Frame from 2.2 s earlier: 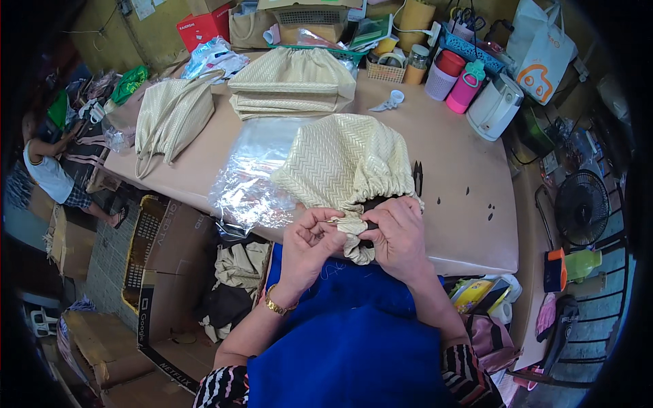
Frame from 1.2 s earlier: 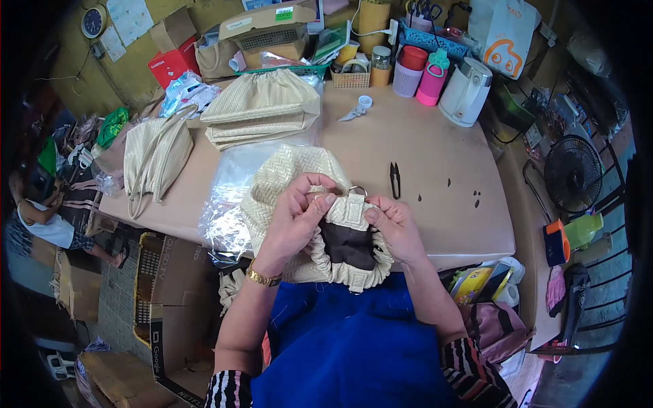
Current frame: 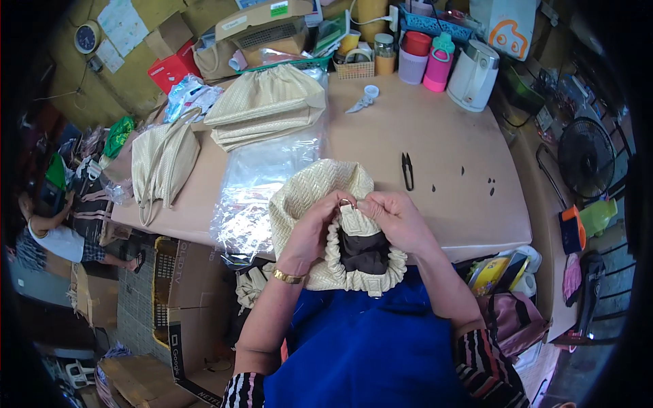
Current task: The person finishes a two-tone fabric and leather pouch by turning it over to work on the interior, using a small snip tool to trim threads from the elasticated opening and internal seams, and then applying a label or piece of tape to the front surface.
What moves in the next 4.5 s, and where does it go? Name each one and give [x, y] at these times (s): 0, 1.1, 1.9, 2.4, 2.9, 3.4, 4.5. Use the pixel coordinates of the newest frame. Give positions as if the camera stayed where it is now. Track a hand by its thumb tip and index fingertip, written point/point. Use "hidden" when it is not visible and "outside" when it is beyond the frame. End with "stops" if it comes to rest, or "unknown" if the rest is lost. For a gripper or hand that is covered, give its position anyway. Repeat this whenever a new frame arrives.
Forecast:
cream woven pouch with dark lining: [329, 222] [337, 230] stops
left hand: [344, 207]/[353, 204] [351, 234]/[357, 223] [353, 228]/[357, 218] stops
right hand: [358, 202]/[366, 222] [361, 230]/[368, 236] [366, 245]/[371, 235] [368, 239]/[362, 219] [367, 241]/[366, 228] [367, 236]/[367, 226] [368, 232]/[370, 225]

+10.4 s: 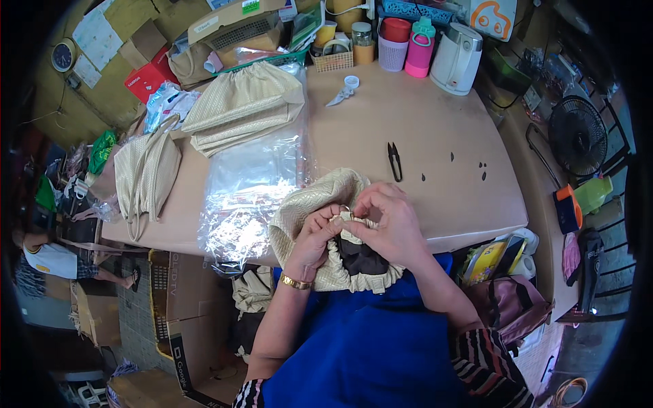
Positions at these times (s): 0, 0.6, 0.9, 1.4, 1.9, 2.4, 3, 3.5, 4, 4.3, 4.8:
left hand: [340, 221]/[347, 213] [341, 221]/[347, 212] [341, 222]/[347, 215] [357, 215]/[358, 211] [381, 222]/[379, 197] [381, 227]/[381, 206] [374, 217]/[373, 208] [374, 216]/[372, 209] [372, 215]/[369, 209] stops
right hand: [355, 221]/[362, 213] [366, 202]/[364, 207] [358, 209]/[360, 210] [371, 225]/[375, 224] [393, 200]/[391, 203] [392, 221]/[395, 218] [393, 217]/[390, 214] [391, 216]/[390, 212] [387, 207]/[385, 203] stops

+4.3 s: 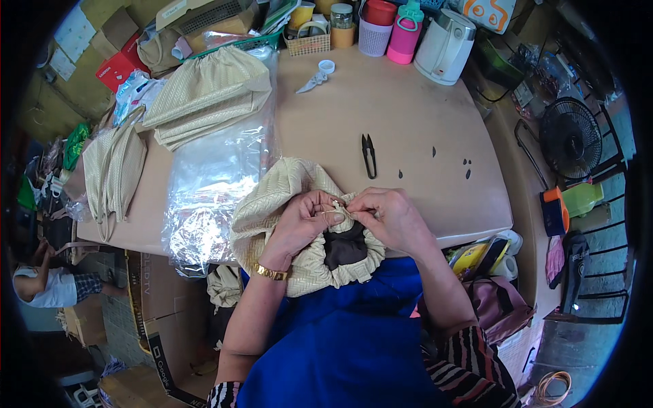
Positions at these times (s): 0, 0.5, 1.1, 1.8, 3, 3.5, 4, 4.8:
right hand: [359, 212]/[356, 208] [355, 210]/[354, 207] [352, 205]/[352, 203] [351, 206]/[351, 203] [346, 200]/[346, 197] stops

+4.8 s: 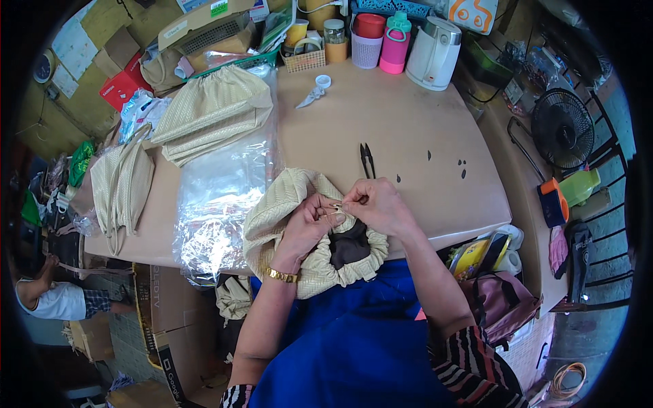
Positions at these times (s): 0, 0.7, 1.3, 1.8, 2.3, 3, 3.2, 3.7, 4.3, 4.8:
left hand: [341, 216]/[338, 207] [340, 213]/[339, 204] [340, 212]/[339, 201] [339, 212]/[339, 201] [341, 212]/[340, 202] [352, 211]/[347, 208] [348, 210]/[342, 216] [340, 204]/[337, 215] [343, 220]/[341, 208] [313, 281]/[307, 279]
right hand: [347, 207]/[350, 204] [352, 205]/[352, 204] [358, 204]/[350, 199] [371, 198]/[365, 213] [363, 214]/[366, 214] [369, 190]/[370, 210] [370, 189]/[369, 202] [415, 173]/[411, 186] [485, 151]/[481, 155] [509, 164]/[507, 168]

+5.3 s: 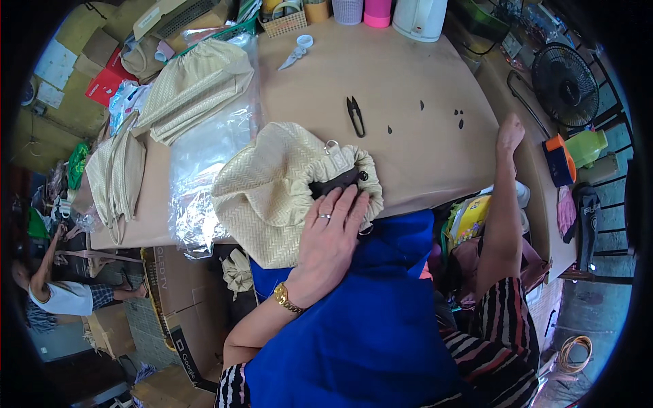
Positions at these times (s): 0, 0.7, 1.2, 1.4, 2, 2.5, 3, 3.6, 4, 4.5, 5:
cream woven pouch with dark lining: [291, 192] [279, 182] [280, 180] [279, 181] [283, 181] stops
left hand: [352, 233]/[365, 198] [327, 199]/[328, 190] [328, 202]/[332, 197] [330, 203]/[337, 197] [334, 205]/[344, 200] [340, 206]/[348, 202] stops
right hand: [503, 109]/[500, 113] [355, 194]/[351, 185] [357, 192]/[353, 187] [360, 192]/[358, 188] [365, 198]/[358, 194] [369, 204]/[363, 199] [366, 200]/[362, 199] [363, 199]/[360, 197] stops

